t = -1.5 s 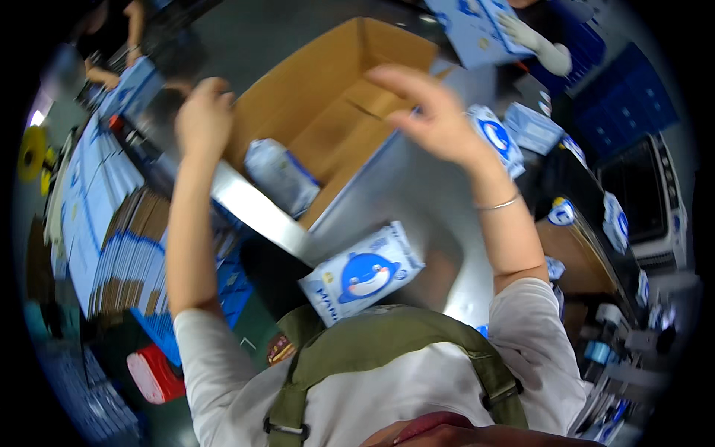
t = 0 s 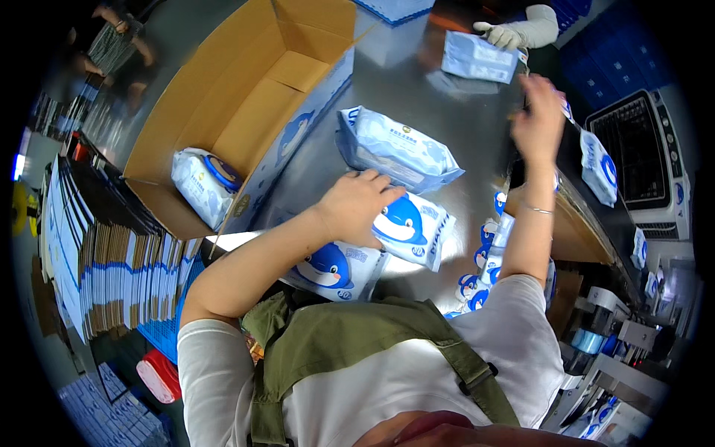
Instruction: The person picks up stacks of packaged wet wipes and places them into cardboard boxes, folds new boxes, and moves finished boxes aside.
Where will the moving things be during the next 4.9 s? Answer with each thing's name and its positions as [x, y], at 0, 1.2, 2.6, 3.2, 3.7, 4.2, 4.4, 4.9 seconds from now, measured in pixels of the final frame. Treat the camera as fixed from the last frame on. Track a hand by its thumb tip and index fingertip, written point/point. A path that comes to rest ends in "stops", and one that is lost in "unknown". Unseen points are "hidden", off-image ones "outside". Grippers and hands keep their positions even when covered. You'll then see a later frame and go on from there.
blue printed cardboard box: [251, 117] [251, 117] [251, 117] [245, 171] [211, 170] [102, 127] hidden hidden
blue printed cardboard box: hidden hidden hidden hidden hidden [65, 220] [68, 228] [35, 211]
stack of wet wipe packs: [385, 212] [407, 229] [256, 91] [255, 181] [255, 181] [255, 181] [255, 181] hidden
left hand: [375, 240]/[400, 192] [363, 253]/[353, 225] [217, 166]/[201, 153] [183, 209]/[200, 169] [324, 170]/[328, 131] [59, 222]/[48, 238] [80, 272]/[82, 292] [43, 276]/[43, 285]
right hand: [527, 112]/[524, 75] [459, 160]/[451, 154] [327, 27]/[330, 25] [378, 280]/[427, 197] [344, 250]/[357, 224] [214, 121]/[219, 77] [234, 174]/[221, 147] [241, 158]/[236, 141]

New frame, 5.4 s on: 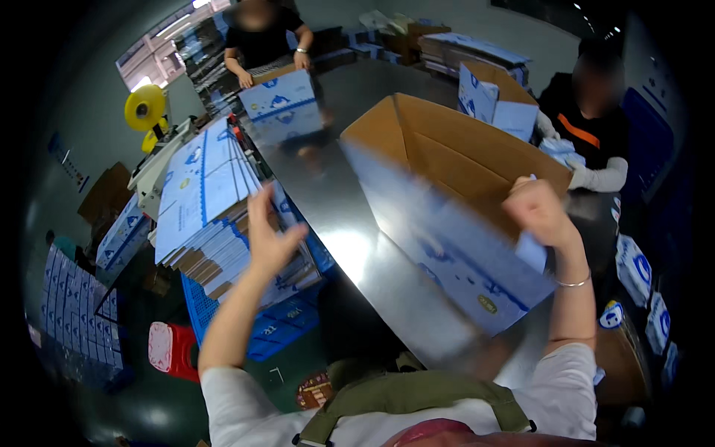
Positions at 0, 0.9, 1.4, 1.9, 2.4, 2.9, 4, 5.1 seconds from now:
blue printed cardboard box: [452, 207] [470, 216] [480, 196] [433, 218] [411, 198] [439, 202] [407, 179] [407, 179]
wet wipe pack: hidden hidden [631, 257] [631, 257] [596, 249] [555, 244] [356, 201] [356, 201]
stack of wet wipe packs: hidden hidden hidden hidden hidden hidden [607, 256] [536, 257]
left hand: [304, 228]/[271, 186] [362, 179]/[341, 172] [442, 228]/[452, 205] [342, 190]/[333, 188] [338, 180]/[327, 181] [354, 172]/[351, 173] [441, 290]/[458, 273] [454, 311]/[457, 272]
right hand: [503, 206]/[520, 218] [526, 268]/[543, 219] [466, 297]/[465, 271] [479, 270]/[475, 251] [579, 258]/[595, 227] [550, 273]/[574, 254] [488, 297]/[503, 279] [556, 267]/[554, 246]

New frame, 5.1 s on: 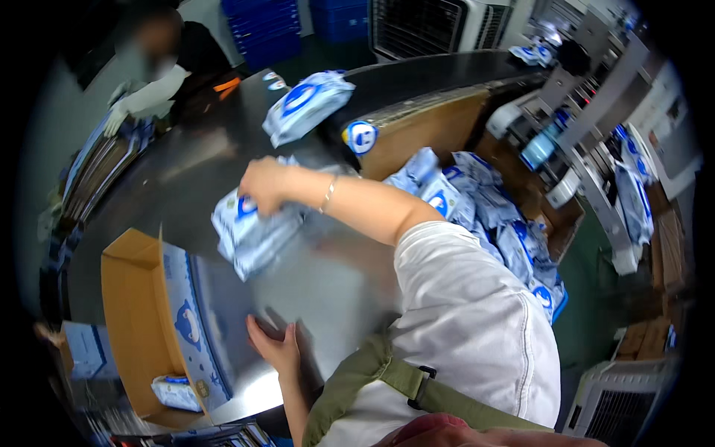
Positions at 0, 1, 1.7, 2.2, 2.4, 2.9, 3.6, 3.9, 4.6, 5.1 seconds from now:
blue printed cardboard box: [162, 330] [162, 330] [162, 330] [162, 330] [162, 330] [162, 330] [162, 330] [162, 330] [204, 333] [160, 368]
stack of wet wipe packs: [257, 223] [282, 308] [281, 309] [278, 310] [280, 311] [284, 333] [208, 313] [105, 336] [189, 362] [189, 362]
stack of wet wipe packs: [306, 106] [306, 106] [306, 106] [280, 125] [273, 155] [275, 207] [187, 198] [79, 229] [210, 317] [210, 317]
left hand: [292, 327]/[251, 316] [294, 291]/[261, 269] [294, 288]/[265, 278] [291, 287]/[264, 274] [295, 290]/[269, 278] [298, 341]/[258, 328] [240, 377]/[195, 368] [123, 372]/[101, 377] [205, 423]/[191, 409] unknown
right hand: [272, 208]/[252, 200] [287, 193]/[267, 171] [434, 75]/[421, 49] [302, 108]/[284, 88] [281, 151]/[261, 135] [285, 208]/[249, 176] [253, 155]/[232, 140] [112, 166]/[106, 161] [303, 300]/[267, 261] [217, 368]/[184, 318]

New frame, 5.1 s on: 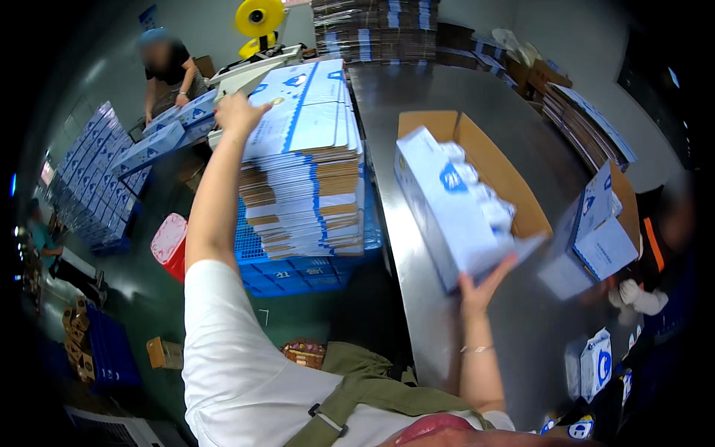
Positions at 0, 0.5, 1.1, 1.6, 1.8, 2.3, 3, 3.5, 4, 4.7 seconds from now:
blue printed cardboard box: [464, 201] [447, 104] stops
blue printed cardboard box: [293, 106] [282, 113] [494, 187] [499, 277] [504, 286] [506, 279] [511, 294] [478, 267] [467, 228] [485, 237]
left hand: [268, 110]/[247, 100] [245, 134]/[222, 134] [434, 328]/[441, 323] [416, 227]/[454, 181] [375, 276]/[424, 249] [388, 222]/[387, 211] [465, 312]/[481, 299] [421, 181]/[419, 177] [408, 172]/[403, 165] [440, 178]/[433, 174]
right hand: [461, 274]/[511, 256] [440, 315]/[449, 298] [598, 241]/[588, 239] [499, 347]/[507, 351] [511, 323]/[520, 318] [506, 362]/[547, 309] [527, 324]/[525, 306] [457, 346]/[485, 314] [569, 330]/[589, 302] [581, 303]/[602, 285]

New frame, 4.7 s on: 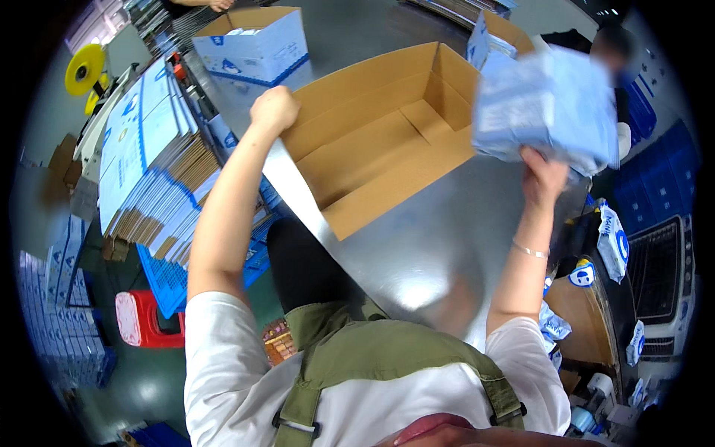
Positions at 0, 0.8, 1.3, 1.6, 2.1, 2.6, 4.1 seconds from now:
blue printed cardboard box: [374, 134] [397, 128] stops
wet wipe pack: [545, 110] [319, 159] stops
stack of wet wipe packs: hidden [567, 215] [567, 215] [565, 203] [478, 263] [424, 267] [412, 270]
wet wipe pack: hidden hidden hidden hidden hidden [618, 241] [531, 212]
left hand: [294, 103]/[287, 103] [314, 86]/[302, 57] [415, 279]/[421, 254] [418, 277]/[423, 254] [411, 274]/[411, 238] [398, 299]/[443, 255] [392, 299]/[428, 257]
right hand: [511, 156]/[526, 130] [407, 273]/[418, 239] [607, 256]/[623, 223] [573, 209]/[580, 180] [470, 296]/[498, 245] [438, 259]/[431, 230] [517, 223]/[528, 194]

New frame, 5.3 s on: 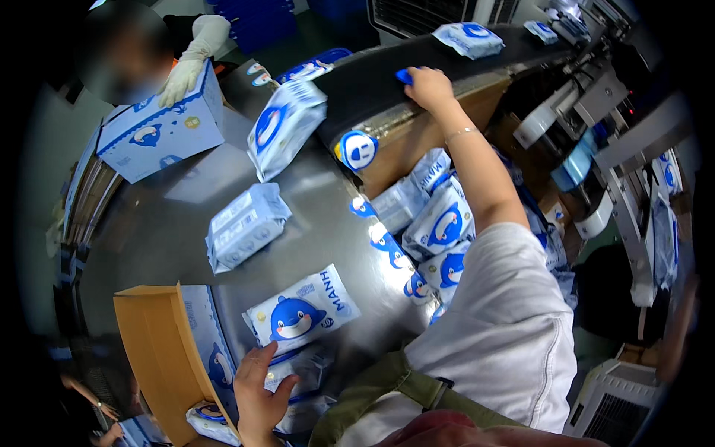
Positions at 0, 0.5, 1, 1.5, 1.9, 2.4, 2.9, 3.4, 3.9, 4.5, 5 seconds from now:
stack of wet wipe packs: [299, 386] [310, 385] [314, 386] [313, 385] [297, 378] [293, 379] [302, 392] [292, 406] stops
wet wipe pack: [299, 312] [299, 312] [299, 312] [299, 312] [299, 312] [299, 312] [299, 312] [299, 311] [299, 282] [287, 307] [296, 321]
wet wipe pack: [247, 227] [247, 227] [247, 227] [247, 227] [247, 227] [247, 227] [247, 227] [279, 240] [268, 239] [279, 250] [280, 243]
blue plastic lid: [404, 77] [607, 190] [650, 229] [649, 242] hidden hidden hidden hidden hidden hidden hidden
left hand: [295, 380]/[273, 348] [281, 372]/[265, 346] [292, 378]/[279, 354] [282, 382]/[270, 356] [272, 376]/[258, 355] [265, 369]/[252, 351] [295, 376]/[263, 358] [302, 355]/[265, 335] [294, 327]/[272, 276] [272, 337]/[252, 301] [280, 320]/[284, 323]
right hand: [406, 86]/[410, 75] [598, 182]/[609, 166] [649, 231]/[657, 224] [496, 219]/[490, 212] [455, 176]/[458, 173] [458, 188]/[459, 185] [297, 259]/[255, 234] [285, 241]/[268, 228] [292, 243]/[267, 206] [310, 265]/[263, 229] [306, 244]/[264, 220]

